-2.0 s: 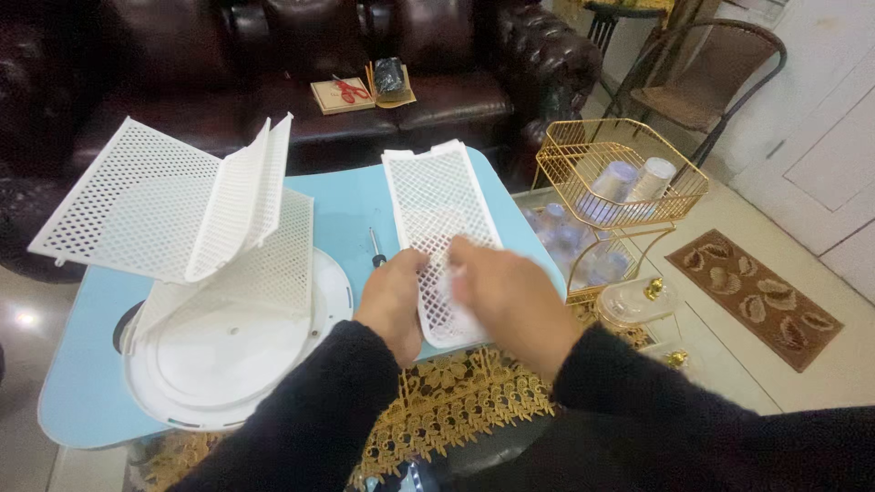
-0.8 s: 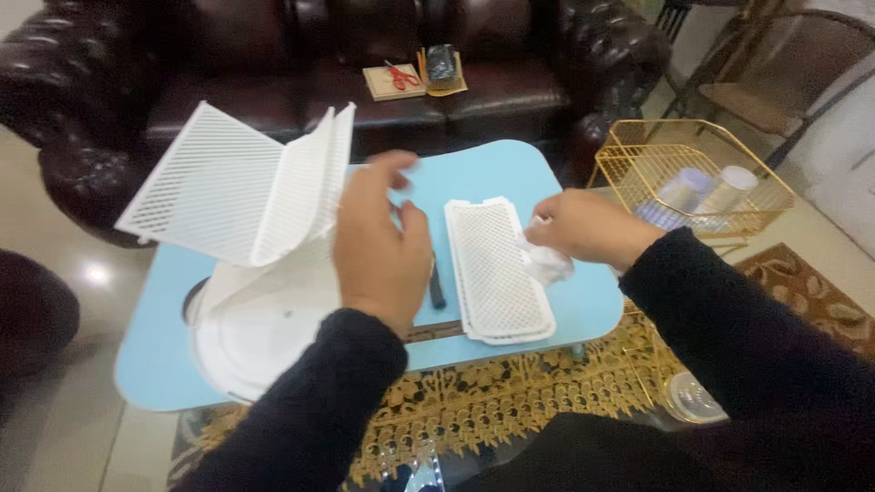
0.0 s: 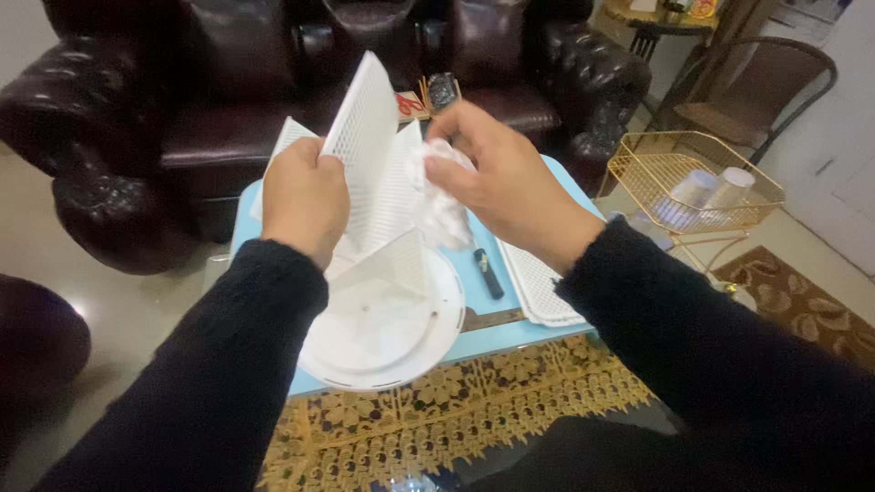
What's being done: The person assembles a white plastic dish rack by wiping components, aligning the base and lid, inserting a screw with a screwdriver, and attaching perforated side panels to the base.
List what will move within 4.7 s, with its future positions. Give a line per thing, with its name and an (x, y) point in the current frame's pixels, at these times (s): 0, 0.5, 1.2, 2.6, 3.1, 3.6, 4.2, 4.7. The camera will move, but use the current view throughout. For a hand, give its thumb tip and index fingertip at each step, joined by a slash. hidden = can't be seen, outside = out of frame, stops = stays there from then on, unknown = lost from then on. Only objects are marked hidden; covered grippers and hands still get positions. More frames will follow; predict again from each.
crumpled white tissue: (440, 198) outside (630, 92) (594, 151) (601, 268) (588, 263) (495, 198) (439, 153)
white perforated side panel: (362, 157) (435, 178) (504, 152) (614, 244) (566, 241) (571, 247) (558, 267) (558, 267)
white cross-shaped perforated divider: (383, 225) (383, 225) (383, 225) (383, 225) (383, 225) (383, 225) (358, 201) (361, 200)
left hand: (331, 156)/(344, 152) (374, 192)/(418, 179) (410, 211)/(442, 193) (560, 222)/(595, 228) (517, 246)/(497, 235) (519, 261)/(498, 245) (341, 236)/(345, 253) (344, 239)/(348, 236)
right hand: (427, 163)/(436, 153) outside (630, 46)/(595, 69) (607, 141)/(607, 138) (590, 259)/(587, 273) (582, 247)/(594, 254) (491, 181)/(491, 197) (431, 141)/(436, 133)

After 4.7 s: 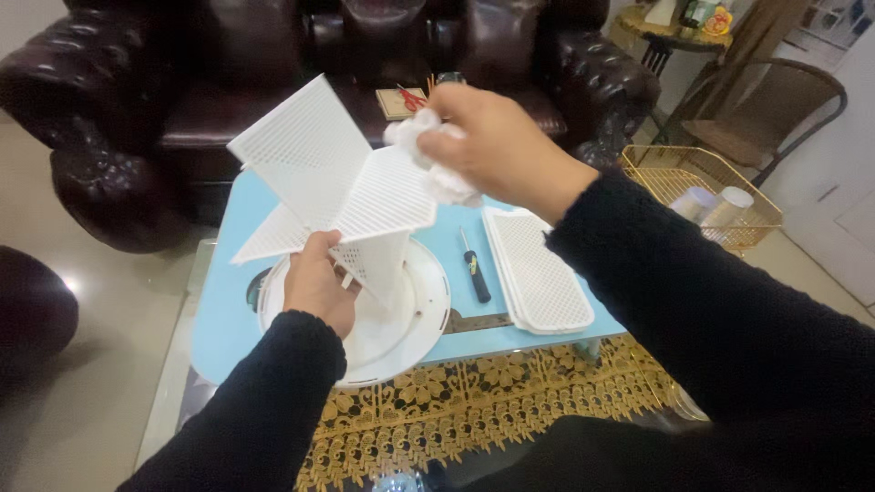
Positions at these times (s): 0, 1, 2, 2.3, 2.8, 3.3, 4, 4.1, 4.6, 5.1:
crumpled white tissue: (431, 157) (368, 132) (523, 135) (535, 130) (553, 123) (520, 70) (507, 114) (498, 114) (462, 133) (426, 209)
white cross-shaped perforated divider: (349, 198) (393, 201) (389, 202) (404, 190) (406, 195) (448, 179) (424, 191) (413, 192) (407, 188) (383, 208)
left hand: (329, 237)/(334, 234) (349, 207)/(375, 222) (309, 225)/(347, 222) (399, 281)/(390, 238) (387, 282)/(392, 259) (395, 249)/(442, 244) (361, 238)/(343, 227) (359, 228)/(359, 221) (353, 211)/(365, 203) (329, 228)/(346, 225)
right hand: (423, 144)/(429, 136) (377, 137)/(381, 120) (524, 131)/(521, 132) (403, 215)/(408, 201) (546, 120)/(546, 127) (522, 82)/(505, 79) (513, 117)/(518, 127) (503, 121)/(506, 132) (459, 144)/(464, 133) (432, 219)/(419, 191)

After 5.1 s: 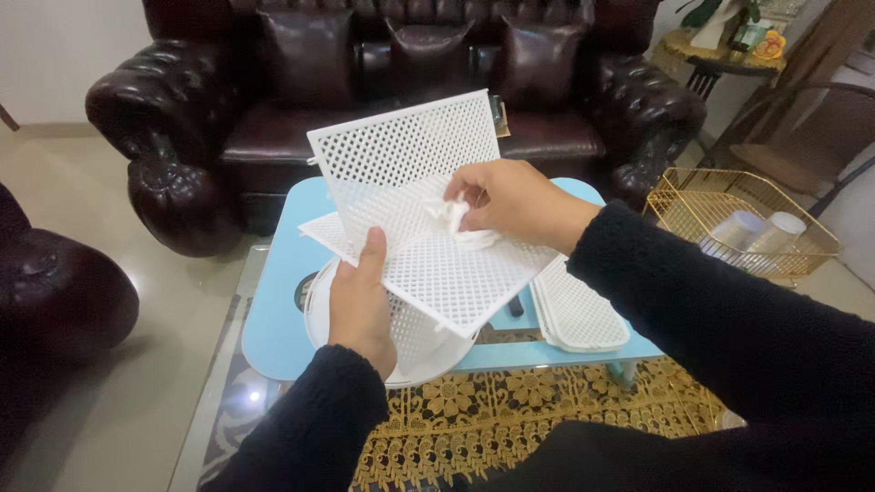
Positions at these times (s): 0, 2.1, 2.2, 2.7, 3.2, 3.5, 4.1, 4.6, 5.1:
crumpled white tissue: (462, 221) hidden (418, 269) (448, 224) (591, 224) (597, 263) (599, 244) (600, 255) (612, 267)
white cross-shaped perforated divider: (424, 219) (446, 205) (428, 186) (433, 196) (426, 196) (431, 189) (537, 203) (553, 212) (542, 212)
left hand: (372, 236)/(386, 234) (390, 246)/(426, 239) (381, 247)/(422, 237) (375, 246)/(423, 233) (375, 238)/(416, 228) (395, 222)/(430, 217) (511, 224)/(525, 228) (528, 242)/(537, 254) (521, 265)/(516, 281)
right hand: (468, 231)/(455, 204) (469, 195)/(470, 182) (427, 251)/(416, 232) (463, 205)/(446, 190) (604, 224)/(591, 227) (603, 251)/(589, 258) (608, 235)/(588, 235) (611, 235)/(589, 242) (625, 254)/(612, 261)

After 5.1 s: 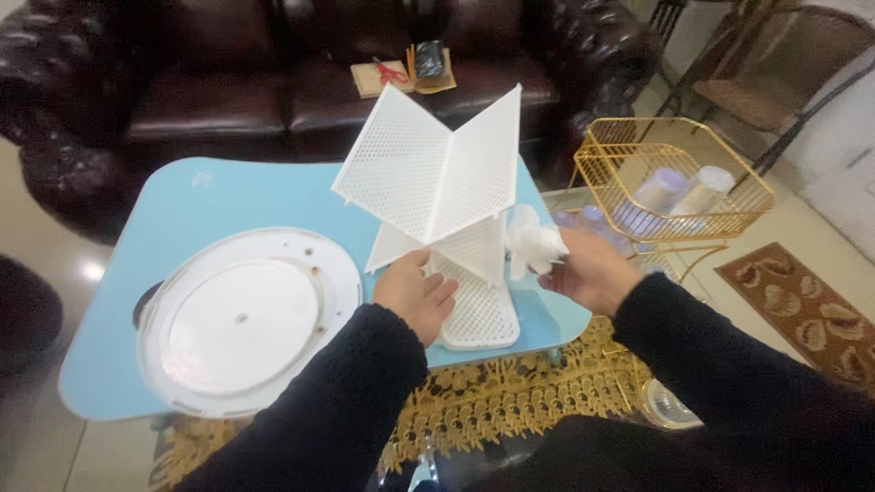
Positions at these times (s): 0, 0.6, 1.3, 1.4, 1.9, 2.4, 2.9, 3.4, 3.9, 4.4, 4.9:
crumpled white tissue: (533, 243) (374, 349) (272, 276) (217, 296) (279, 175) (271, 187) (261, 200) outside outside (155, 303) (71, 270)
small white round disc: (241, 318) (249, 325) (221, 355) (197, 361) (122, 303) outside (41, 312) outside outside outside outside
left hand: (422, 252)/(428, 266) (220, 313)/(191, 288) (230, 307)/(250, 287) (227, 303)/(250, 268) (158, 293)/(175, 262) outside/(56, 307) (33, 304)/(89, 267) outside outside outside outside/(39, 328)
right hand: (547, 229)/(535, 236) (377, 324)/(363, 340) (276, 272)/(284, 258) (213, 274)/(222, 264) (288, 178)/(297, 174) (203, 277)/(201, 270) (255, 176)/(255, 191) outside outside (126, 285)/(139, 296) (90, 281)/(85, 265)

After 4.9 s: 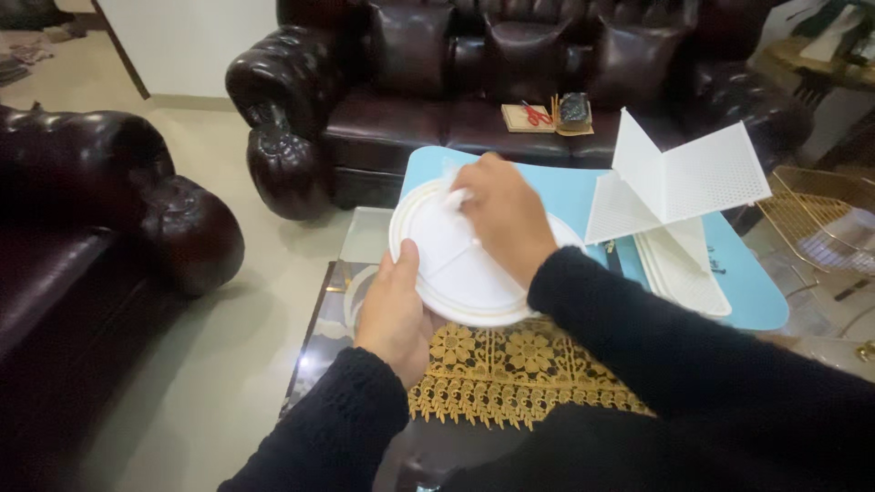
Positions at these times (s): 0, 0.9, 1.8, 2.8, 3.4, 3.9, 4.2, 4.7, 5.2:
crumpled white tissue: (453, 195) (574, 298) (549, 358) (655, 344) (616, 262) (429, 249) (452, 308) (627, 256) (647, 249)
small white round disc: (468, 253) (421, 240) (434, 199) (461, 205) stops
large white round base: (563, 243) (563, 243) (569, 226) (574, 249) (526, 263) (527, 266) (526, 259) (528, 251) (542, 261)
left hand: (407, 244)/(425, 231) (366, 257)/(369, 259) (408, 222)/(388, 208) (423, 230)/(447, 254) (421, 251)/(447, 259) (419, 244)/(453, 248) (411, 243)/(448, 249) (413, 240)/(448, 245) (424, 242)/(450, 252)
right hand: (461, 206)/(462, 194) (579, 284)/(579, 293) (553, 348)/(544, 373) (638, 336)/(643, 357) (629, 242)/(634, 268) (443, 259)/(437, 249) (459, 306)/(455, 293) (625, 251)/(619, 248) (649, 245)/(645, 242)

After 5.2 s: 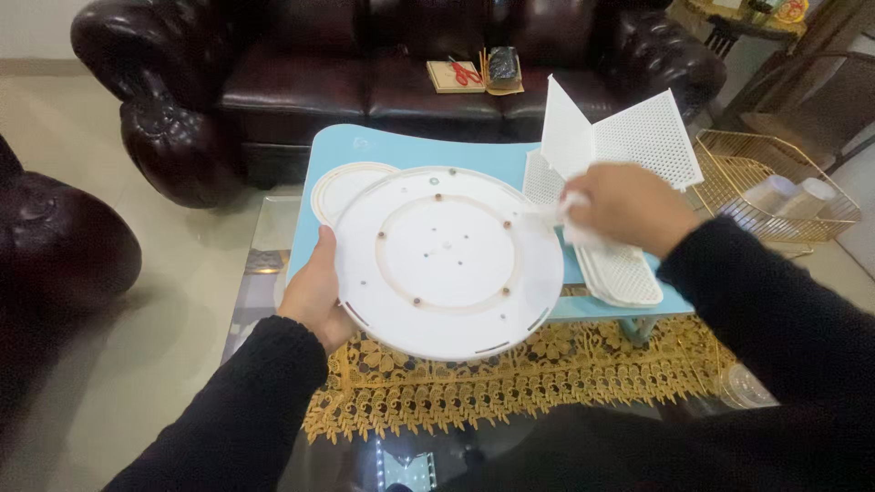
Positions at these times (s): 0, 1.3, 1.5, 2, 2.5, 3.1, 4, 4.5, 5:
crumpled white tissue: (567, 219) hidden hidden hidden hidden (509, 274) stops
large white round base: (447, 256) (424, 295) (429, 301) (431, 302) (431, 308) (428, 321) (394, 327) (375, 327) (329, 327)
small metal washer: (433, 180) (433, 180) (433, 180) (433, 180) (433, 180) (410, 241) (423, 236) (429, 234) hidden
left hand: (323, 231)/(360, 237) (300, 265)/(346, 271) (303, 265)/(350, 273) (307, 261)/(351, 270) (309, 264)/(352, 272) (311, 268)/(345, 283) (269, 294)/(310, 300) (247, 303)/(288, 307) (177, 338)/(225, 334)
right hand: (570, 213)/(566, 209) (447, 206)/(438, 199) (442, 212)/(444, 212) (448, 217)/(444, 219) (460, 197)/(452, 201) (435, 248)/(438, 242) (442, 230)/(448, 232) (457, 232)/(452, 222) (412, 201)/(432, 213)

